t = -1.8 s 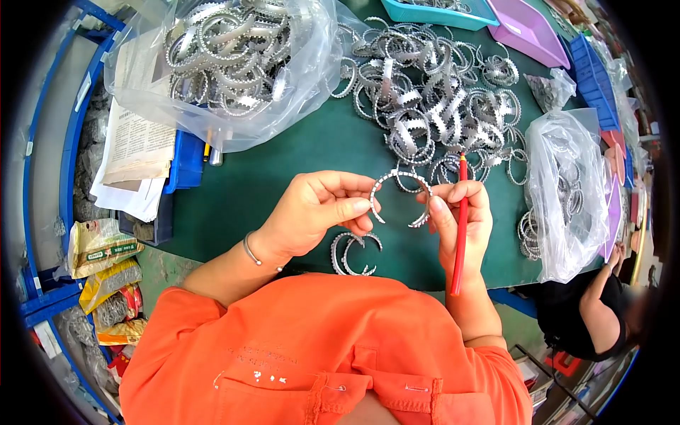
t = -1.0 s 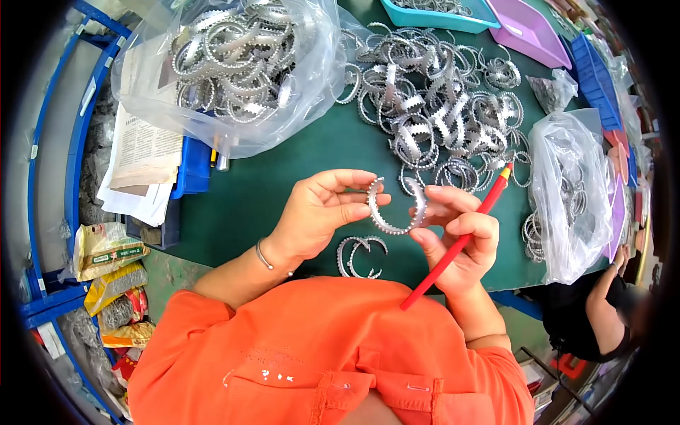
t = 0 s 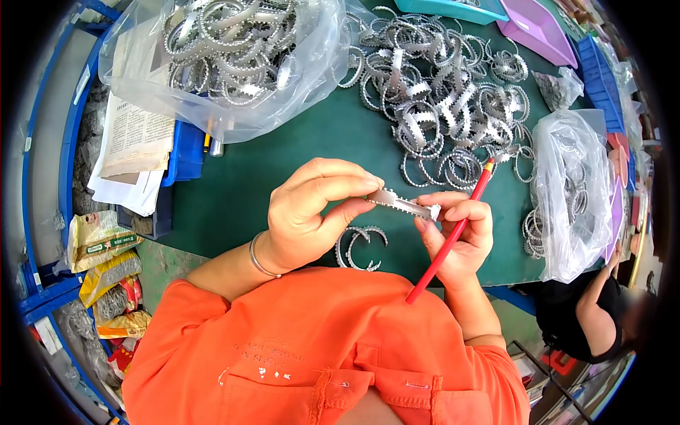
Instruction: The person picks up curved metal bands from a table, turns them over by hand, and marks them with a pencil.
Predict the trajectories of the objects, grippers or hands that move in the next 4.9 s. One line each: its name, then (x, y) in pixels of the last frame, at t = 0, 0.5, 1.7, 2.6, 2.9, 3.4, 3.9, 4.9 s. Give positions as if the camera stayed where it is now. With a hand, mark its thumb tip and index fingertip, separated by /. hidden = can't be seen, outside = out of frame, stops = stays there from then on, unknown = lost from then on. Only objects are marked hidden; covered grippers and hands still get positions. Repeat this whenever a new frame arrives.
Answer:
red pencil: (454, 235) (449, 234) (465, 231) (429, 154) (526, 125) (486, 84) (417, 191) (446, 220)
tangled bunch of metal bands: hidden hidden (427, 124) (426, 124) (485, 78) (454, 84) (442, 99) (442, 99)
left hand: (365, 200)/(371, 183) (373, 210)/(379, 193) (383, 220)/(393, 199) (248, 0)/outside outside (379, 165)/(388, 140) (374, 201)/(378, 191) (355, 192)/(362, 197)
right hand: (420, 223)/(450, 213) (415, 222)/(447, 210) (422, 224)/(456, 212) (423, 144)/(439, 136) (502, 90)/(521, 91) (484, 75)/(486, 59) (399, 194)/(416, 178) (420, 197)/(442, 190)

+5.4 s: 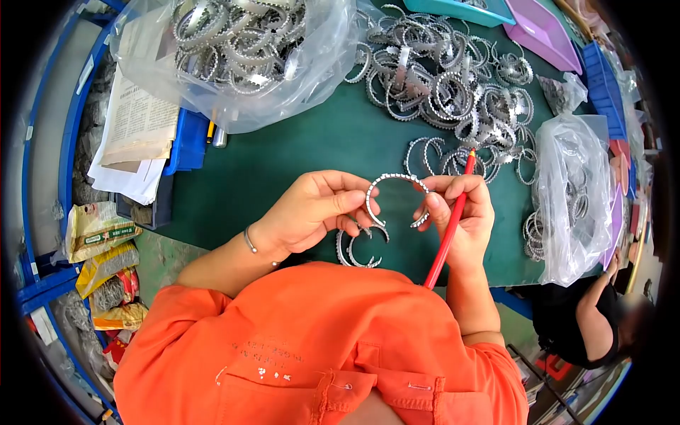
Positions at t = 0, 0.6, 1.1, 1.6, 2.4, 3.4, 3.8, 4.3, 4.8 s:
red pencil: (453, 221) (425, 229) (466, 215) (457, 221) (456, 222) (458, 237) (462, 221) (451, 222) (434, 224)
curved serrated metal band: (397, 198) (389, 189) (402, 199) (395, 187) (398, 187) (389, 200) (406, 199) (416, 217) (415, 209)
left hand: (358, 191)/(372, 195) (372, 217)/(374, 208) (367, 191)/(384, 181) (361, 182)/(375, 175) (354, 179)/(376, 172) (367, 205)/(369, 179) (365, 204)/(364, 183) (382, 231)/(386, 205) (380, 210)/(386, 193)
right hand: (428, 196)/(450, 193) (396, 217)/(423, 214) (441, 194)/(455, 191) (434, 191)/(448, 188) (432, 198)/(450, 196) (404, 235)/(446, 221) (431, 210)/(463, 199) (423, 209)/(447, 196) (410, 211)/(429, 198)

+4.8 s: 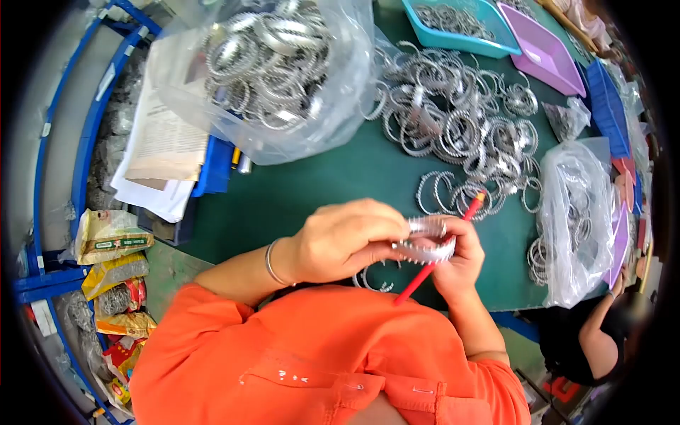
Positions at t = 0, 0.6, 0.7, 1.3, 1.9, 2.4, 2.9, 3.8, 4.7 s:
red pencil: (441, 253) (449, 218) (447, 212) (510, 235) (488, 217) (456, 203) (484, 212) (449, 202) (445, 238)
curved serrated metal band: (424, 240) (332, 99) (332, 99) (341, 108) hidden hidden hidden hidden hidden
curved serrated metal band: hidden hidden hidden hidden hidden hidden (467, 198) (423, 158) (400, 212)
small tangled bunch of metal bands: (471, 199) (479, 195) (480, 193) (494, 187) (466, 204) (442, 196) (466, 107) hidden hidden
left hand: (394, 241)/(399, 226) (246, 23)/(244, 19) (267, 21)/(263, 19) (317, 135)/(318, 125) (346, 95)/(356, 77) (416, 206)/(424, 186) (466, 76)/(468, 67) (413, 176)/(418, 156) (387, 222)/(394, 208)
right hand: (420, 241)/(437, 229) (442, 214)/(449, 210) (448, 211)/(449, 207) (498, 217)/(508, 217) (483, 196)/(482, 189) (458, 194)/(461, 187) (479, 191)/(491, 197) (434, 195)/(453, 191) (421, 222)/(443, 221)

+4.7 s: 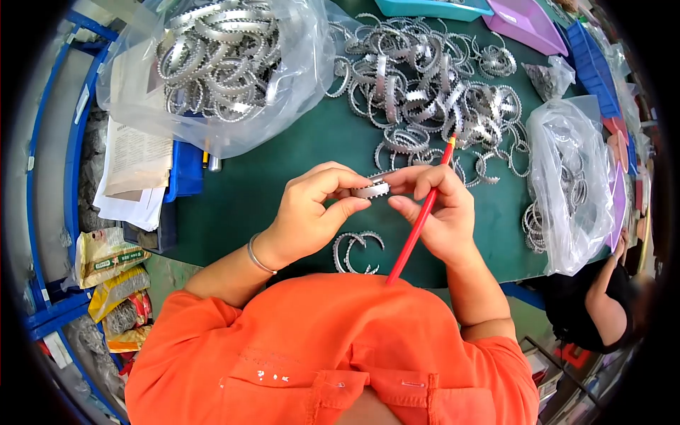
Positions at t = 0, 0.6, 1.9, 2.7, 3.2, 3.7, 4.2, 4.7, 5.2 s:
red pencil: (423, 212) (418, 214) (435, 214) (437, 216) (419, 229) (461, 221) (449, 222) (447, 222) (443, 221)
curved serrated metal band: (371, 189) (376, 196) (387, 192) (384, 185) (377, 187) (400, 189) (394, 183) (392, 185) (394, 192)
left hand: (359, 202)/(363, 186) (364, 210)/(370, 194) (368, 225)/(370, 195) (359, 203)/(369, 178) (371, 218)/(373, 195) (353, 185)/(369, 166) (352, 187)/(365, 167) (349, 184)/(370, 176) (351, 192)/(380, 197)
right hand: (395, 198)/(419, 194) (389, 205)/(412, 204) (414, 190)/(437, 188) (420, 185)/(435, 188) (393, 209)/(417, 205) (437, 192)/(454, 192) (432, 187)/(446, 193) (421, 194)/(446, 196) (413, 193)/(442, 194)

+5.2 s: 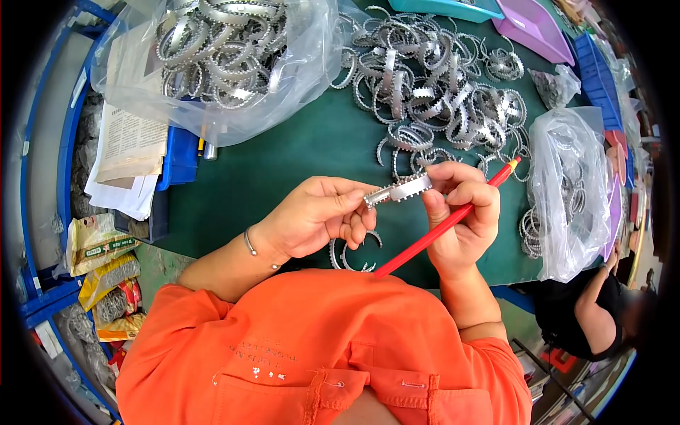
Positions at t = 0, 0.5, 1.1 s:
red pencil: (448, 223) (485, 231) (442, 241)
curved serrated metal band: (399, 190) (391, 178) (396, 183)
right hand: (420, 193)/(450, 196) (485, 222)/(475, 172) (402, 206)/(407, 208)

